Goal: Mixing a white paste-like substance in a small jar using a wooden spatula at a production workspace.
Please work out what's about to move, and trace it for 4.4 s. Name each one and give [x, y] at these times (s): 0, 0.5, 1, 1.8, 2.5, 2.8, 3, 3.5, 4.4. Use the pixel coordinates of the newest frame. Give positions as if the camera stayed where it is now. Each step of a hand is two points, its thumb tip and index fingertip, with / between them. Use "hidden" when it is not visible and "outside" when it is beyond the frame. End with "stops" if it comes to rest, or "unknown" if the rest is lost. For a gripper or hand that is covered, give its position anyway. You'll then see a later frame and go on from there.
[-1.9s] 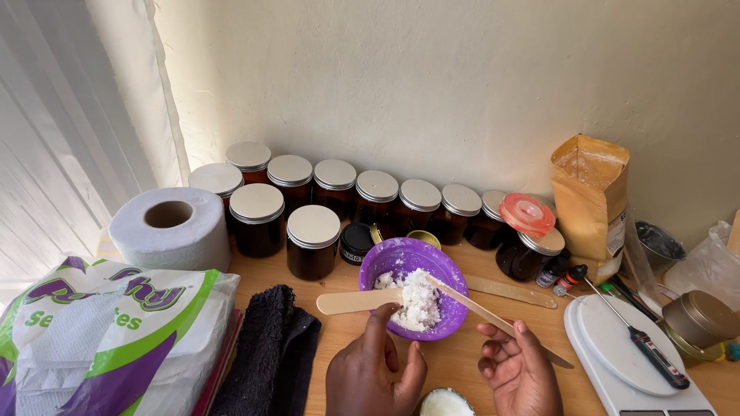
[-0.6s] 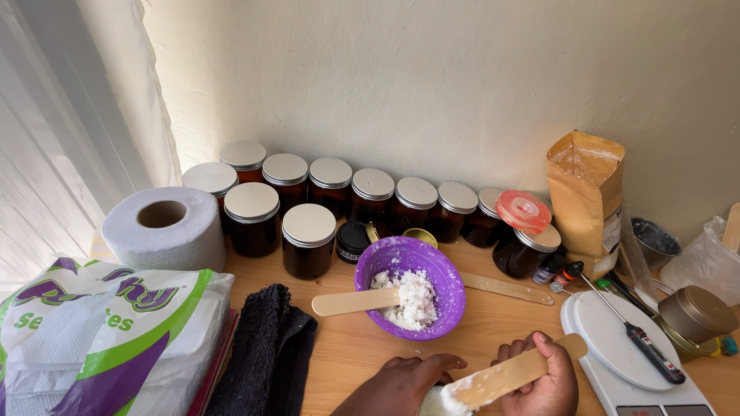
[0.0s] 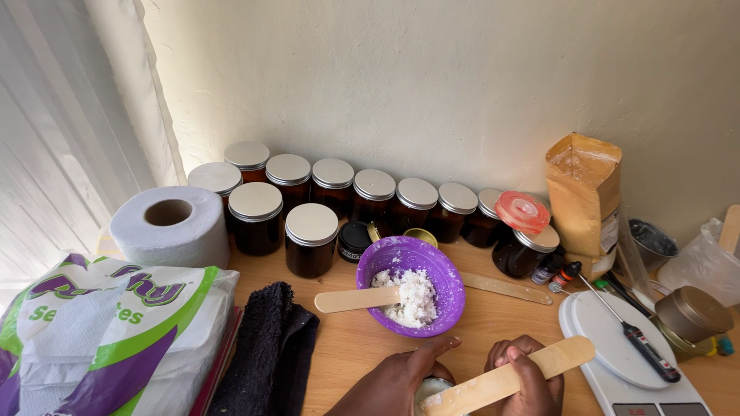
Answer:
wooden spatula with paste on its tip: [506, 379] [505, 381] [478, 403] [490, 379] [463, 396] [458, 405] [461, 397] [442, 400] [490, 379]
left hand: outside/[459, 340] outside/[463, 346] outside/[456, 353] outside/[450, 365] outside/[452, 365] outside/[449, 365] outside/[451, 365] outside/[448, 371] outside/[454, 368]
right hand: [511, 353]/[508, 371] [570, 324]/[546, 340] [545, 380]/outside [542, 314]/[535, 355] [536, 402]/outside [546, 389]/outside [542, 370]/[502, 413] outside [590, 304]/[549, 354]

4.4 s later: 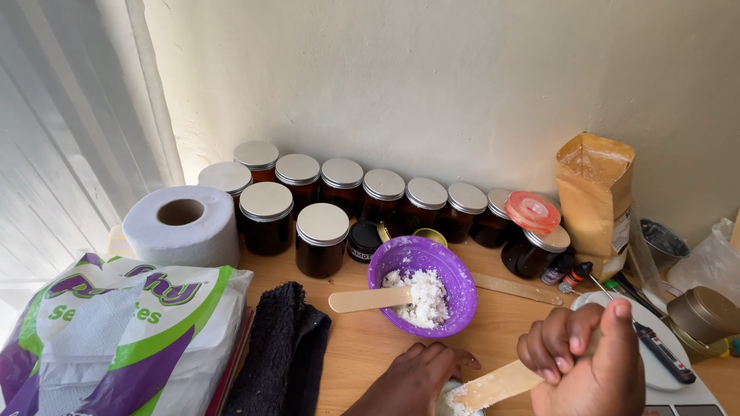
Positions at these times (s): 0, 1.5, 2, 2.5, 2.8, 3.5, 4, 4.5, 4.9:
wooden spatula with paste on its tip: [517, 377] [506, 374] [519, 385] [499, 393] [501, 389] [506, 385] stops
small open jar of white paste: [458, 402] outside [458, 410] [459, 409] [459, 408] [458, 408] [459, 407] [460, 413] outside
left hand: outside/[474, 367] outside/[476, 379] outside/[474, 373] outside/[469, 392] outside/[469, 390] outside/[467, 392] outside/[467, 390] outside/[469, 392] outside/[472, 398]
right hand: [621, 302]/[578, 352] [581, 293]/[557, 339] [624, 309]/[588, 364] [579, 375]/[554, 415] [589, 369]/[566, 411] [597, 362]/[559, 394] [585, 352]/[556, 392] [584, 335]/[561, 379] [591, 326]/[559, 369]

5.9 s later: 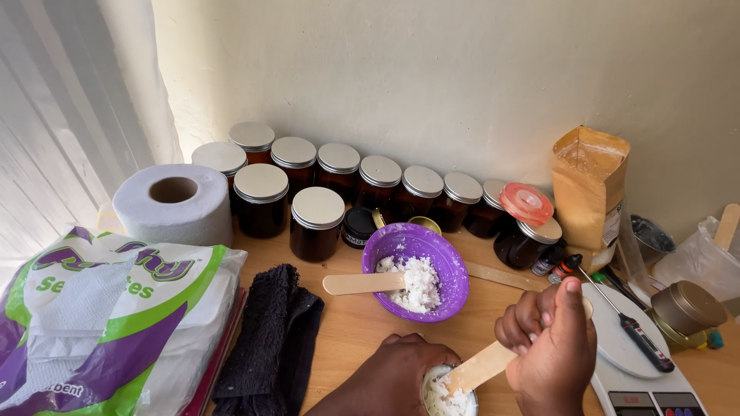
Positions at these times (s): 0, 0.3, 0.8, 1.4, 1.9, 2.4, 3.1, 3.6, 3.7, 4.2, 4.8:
wooden spatula with paste on its tip: [497, 357] [506, 381] [478, 381] [483, 363] [493, 360] [508, 378] [493, 363] [487, 370] [482, 369] [478, 373] [485, 379]
small open jar of white paste: [449, 394] [450, 393] [450, 393] [449, 394] [450, 395] [453, 393] [450, 391] [439, 387] stops
left hand: [436, 415]/[460, 375] [453, 414]/[463, 356] [447, 415]/[462, 378] [448, 413]/[459, 374] [449, 414]/[461, 371] [450, 410]/[469, 375] [446, 410]/[459, 372] [449, 406]/[455, 374] [450, 405]/[456, 372] [450, 403]/[462, 355] [444, 403]/[463, 369]
right hand: [576, 283]/[550, 328] [616, 331]/[581, 382] [553, 364]/[548, 399] [545, 321]/[542, 365] [549, 284]/[547, 324] [571, 321]/[557, 375] [544, 294]/[532, 334] [543, 289]/[536, 332] [538, 291]/[530, 337] [527, 311]/[519, 362] [567, 345]/[550, 388]

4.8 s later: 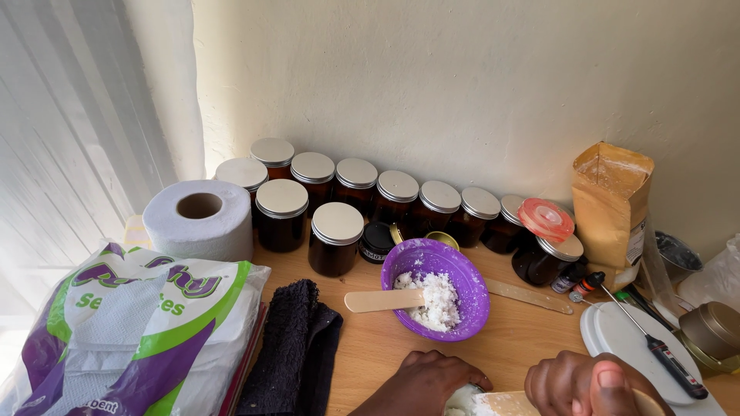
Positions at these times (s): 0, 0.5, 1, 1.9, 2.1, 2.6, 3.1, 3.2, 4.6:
wooden spatula with paste on its tip: [518, 403] [537, 403] [524, 405] [523, 382] [520, 380] [556, 395] [527, 402] [519, 402] [538, 398]
left hand: outside/[487, 389] outside/[487, 385] outside/[481, 394] outside/[481, 390] outside/[480, 393] outside/[486, 361] outside/[482, 392] outside/[482, 391] outside/[485, 385]
right hand: [604, 371]/[587, 415] [624, 359]/[599, 403] [602, 375]/outside [595, 317]/[577, 363] [584, 307]/[574, 349] [662, 345]/[632, 392] [606, 363]/[588, 408] [592, 365]/[585, 413] [625, 336]/[612, 387]

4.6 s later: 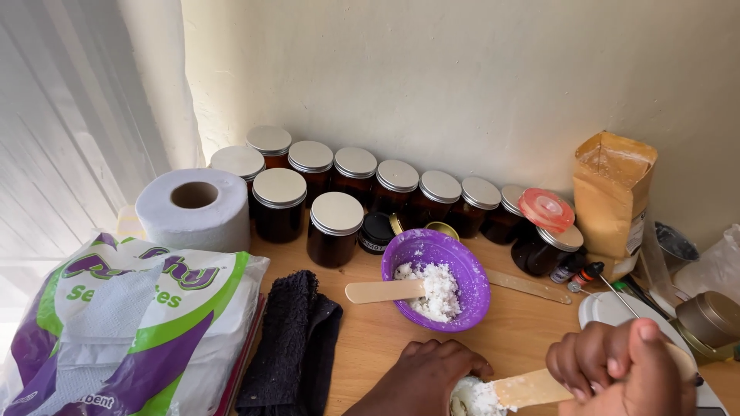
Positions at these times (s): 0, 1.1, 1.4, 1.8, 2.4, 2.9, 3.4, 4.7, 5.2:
wooden spatula with paste on its tip: [546, 386] [546, 393] [518, 396] [516, 389] [520, 374] [541, 390] [531, 390] [568, 387] [542, 389]
right hand: [637, 324]/[621, 374] [645, 345]/[617, 389] [592, 376]/[581, 414] [575, 349]/[559, 396] [586, 303]/[577, 345] [663, 346]/[627, 393] [614, 343]/[594, 386] [676, 320]/[656, 371] [632, 341]/[607, 386]

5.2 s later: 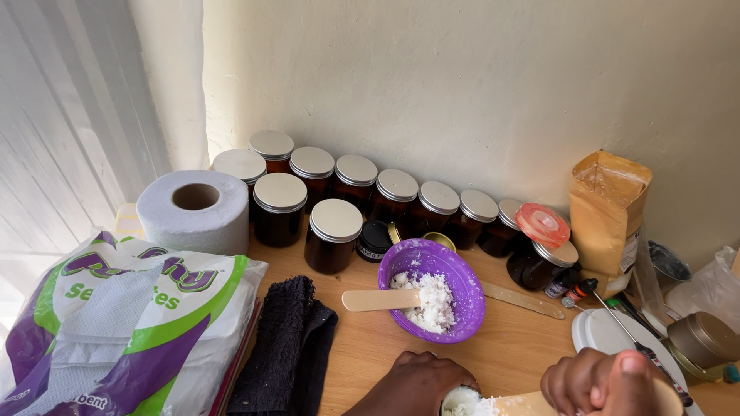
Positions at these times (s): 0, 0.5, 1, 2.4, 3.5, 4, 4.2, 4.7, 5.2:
wooden spatula with paste on its tip: [534, 404] [512, 400] [520, 388] [496, 404] [517, 406] [501, 407] [493, 405] [491, 399] [485, 398]
right hand: [623, 359]/[598, 403] [576, 363]/[554, 385] [597, 328]/[585, 371] [578, 378]/outside [620, 399]/outside outside outside outside outside

